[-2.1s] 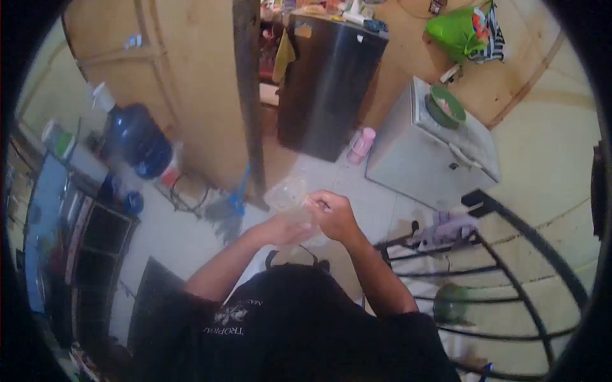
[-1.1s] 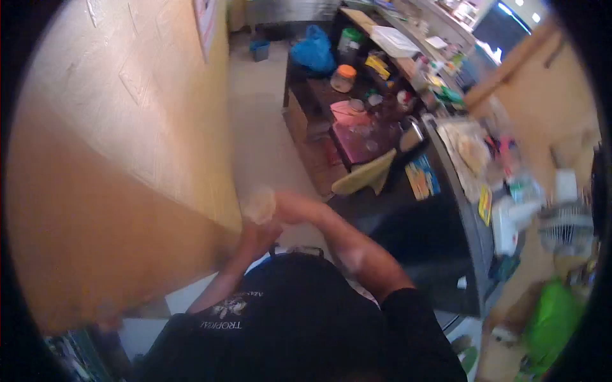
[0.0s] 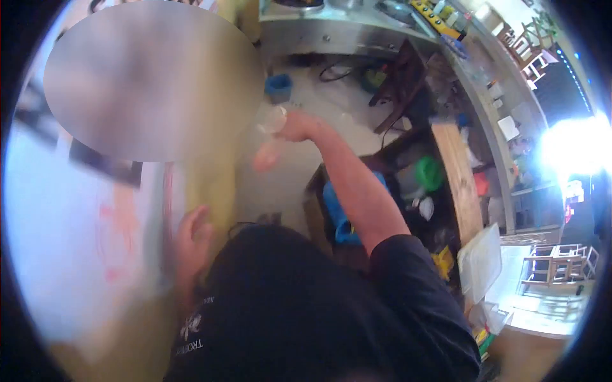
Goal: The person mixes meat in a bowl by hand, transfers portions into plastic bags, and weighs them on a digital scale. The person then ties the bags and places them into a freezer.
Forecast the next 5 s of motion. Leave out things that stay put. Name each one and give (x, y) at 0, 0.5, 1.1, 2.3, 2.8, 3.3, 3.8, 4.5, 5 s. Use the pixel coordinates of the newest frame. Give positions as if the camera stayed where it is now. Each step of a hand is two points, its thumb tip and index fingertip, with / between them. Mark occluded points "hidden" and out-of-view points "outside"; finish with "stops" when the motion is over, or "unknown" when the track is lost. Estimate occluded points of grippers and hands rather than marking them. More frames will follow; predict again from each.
clear plastic bag of meat: (269, 143) (353, 78) (434, 86) (504, 84) (483, 58) (483, 59) (480, 58) stops
left hand: (207, 226)/(204, 209) (235, 58)/(233, 54) (394, 20)/(395, 20) (466, 72)/(463, 68) (467, 71)/(462, 67) (468, 73)/(463, 68) (455, 64)/(450, 60) (426, 46)/(418, 35) (426, 47)/(419, 36)
right hand: (276, 137)/(278, 133) (350, 79)/(354, 78) (444, 86)/(445, 90) (509, 87)/(509, 87) (490, 58)/(489, 58) (486, 54)/(485, 54) (484, 52)/(483, 52) stops

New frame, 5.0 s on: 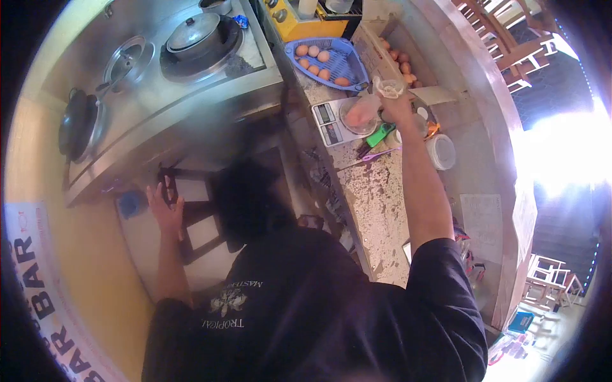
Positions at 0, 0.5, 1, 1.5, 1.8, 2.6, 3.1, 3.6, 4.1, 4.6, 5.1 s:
clear plastic bag of meat: (364, 110) (360, 113) (360, 112) (360, 112) (358, 109) (90, 323) (85, 325) (103, 362) outside outside outside
left hand: (181, 196)/(159, 181) (181, 196)/(161, 182) (180, 197)/(161, 183) (180, 197)/(160, 183) (180, 198)/(164, 183) (93, 321)/(94, 306) (77, 323)/(79, 317) (100, 359)/(100, 353) outside outside outside
right hand: (377, 89)/(383, 83) (364, 95)/(374, 85) (362, 92)/(370, 82) (364, 91)/(373, 83) (374, 84)/(382, 76) (64, 319)/(62, 310) (78, 331)/(77, 325) (106, 373)/(108, 373) outside outside outside

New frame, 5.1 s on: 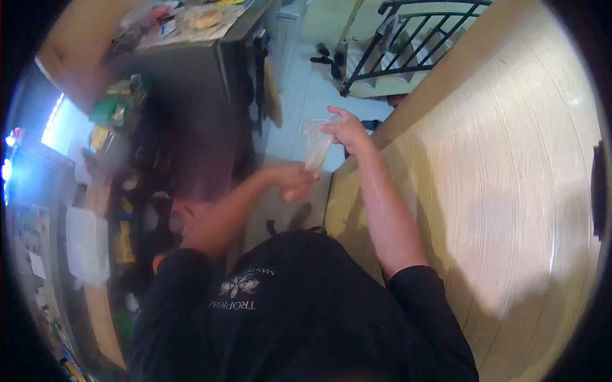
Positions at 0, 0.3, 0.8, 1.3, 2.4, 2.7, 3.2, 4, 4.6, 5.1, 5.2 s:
clear plastic bag of meat: (308, 167) (322, 111) (324, 49) outside outside outside outside outside outside stops
left hand: (317, 175)/(308, 183) (327, 117)/(322, 128) (333, 42)/(330, 48) outside outside outside outside outside outside stops
right hand: (320, 123)/(331, 106) (326, 63)/(322, 48) (337, 38)/(329, 37) outside outside outside outside outside outside stops

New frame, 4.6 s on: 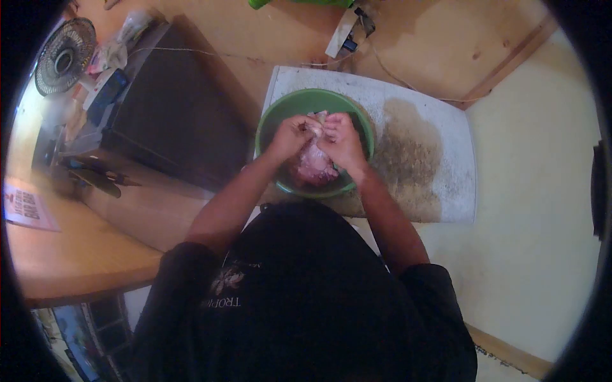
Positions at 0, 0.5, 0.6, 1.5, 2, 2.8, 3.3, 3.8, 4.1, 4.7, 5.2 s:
clear plastic bag of meat: (315, 153) (322, 151) (322, 151) (327, 155) (322, 155) (326, 139) (323, 131) (324, 140) (322, 146) (326, 149) (313, 148)
left hand: (316, 129)/(318, 125) (321, 129)/(323, 119) (321, 131)/(324, 118) (321, 129)/(320, 126) (323, 141)/(326, 128) (320, 116)/(323, 119) (309, 104)/(315, 102) (306, 102)/(310, 102) (313, 102)/(318, 102) (315, 101)/(321, 103) (310, 99)/(317, 98)
right hand: (320, 136)/(329, 117) (320, 127)/(333, 115) (321, 127)/(333, 115) (329, 138)/(331, 126) (324, 135)/(328, 123) (326, 120)/(325, 98) (321, 113)/(325, 91) (318, 121)/(318, 115) (321, 122)/(324, 117) (323, 129)/(324, 127) (317, 131)/(320, 127)

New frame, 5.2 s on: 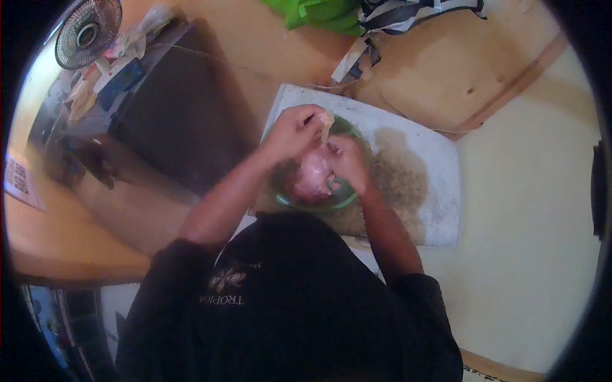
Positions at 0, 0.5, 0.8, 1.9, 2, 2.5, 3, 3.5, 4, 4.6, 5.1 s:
clear plastic bag of meat: (317, 162) (309, 149) (309, 146) (310, 151) (308, 152) (297, 155) (307, 140) (316, 136) (321, 142) (312, 140) (294, 149)
left hand: (320, 117)/(326, 117) (304, 125)/(308, 122) (299, 133)/(300, 130) (280, 123)/(290, 125) (278, 124)/(288, 124) (273, 123)/(283, 124) (281, 113)/(291, 114) (285, 113)/(299, 119) (292, 139)/(298, 130) (320, 122)/(323, 128) (293, 124)/(310, 134)
right hand: (321, 148)/(324, 144) (317, 128)/(315, 130) (333, 118)/(329, 117) (330, 139)/(328, 136) (329, 138)/(327, 137) (325, 127)/(319, 129) (336, 107)/(330, 110) (342, 106)/(337, 109) (349, 113)/(343, 112) (331, 99)/(326, 97) (343, 159)/(342, 155)

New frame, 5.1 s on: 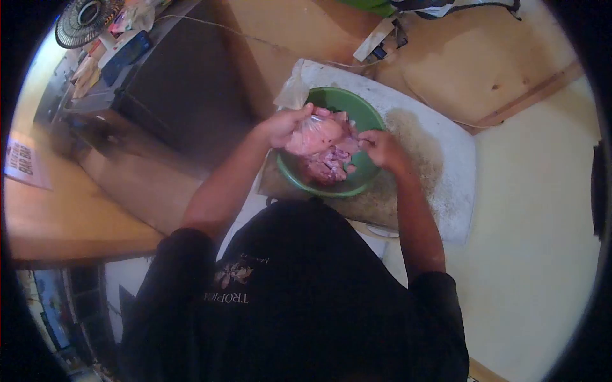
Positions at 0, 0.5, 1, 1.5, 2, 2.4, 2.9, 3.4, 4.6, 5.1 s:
clear plastic bag of meat: (311, 129) (308, 126) (318, 130) (322, 121) (321, 124) (311, 121) (309, 118) (313, 125) (290, 143) (228, 174)
left hand: (311, 102)/(329, 114) (315, 129)/(324, 118) (324, 136)/(331, 121) (322, 108)/(323, 111) (315, 90)/(312, 104) (308, 89)/(308, 99) (318, 68)/(312, 79) (314, 70)/(309, 84) (279, 130)/(286, 127) (218, 157)/(226, 156)
right hand: (361, 143)/(361, 139) (337, 150)/(337, 135) (333, 115)/(335, 114) (343, 95)/(338, 99) (355, 100)/(350, 102) (346, 133)/(350, 120) (314, 107)/(312, 100) (319, 110)/(316, 108) (313, 98)/(304, 80) (227, 153)/(228, 147)

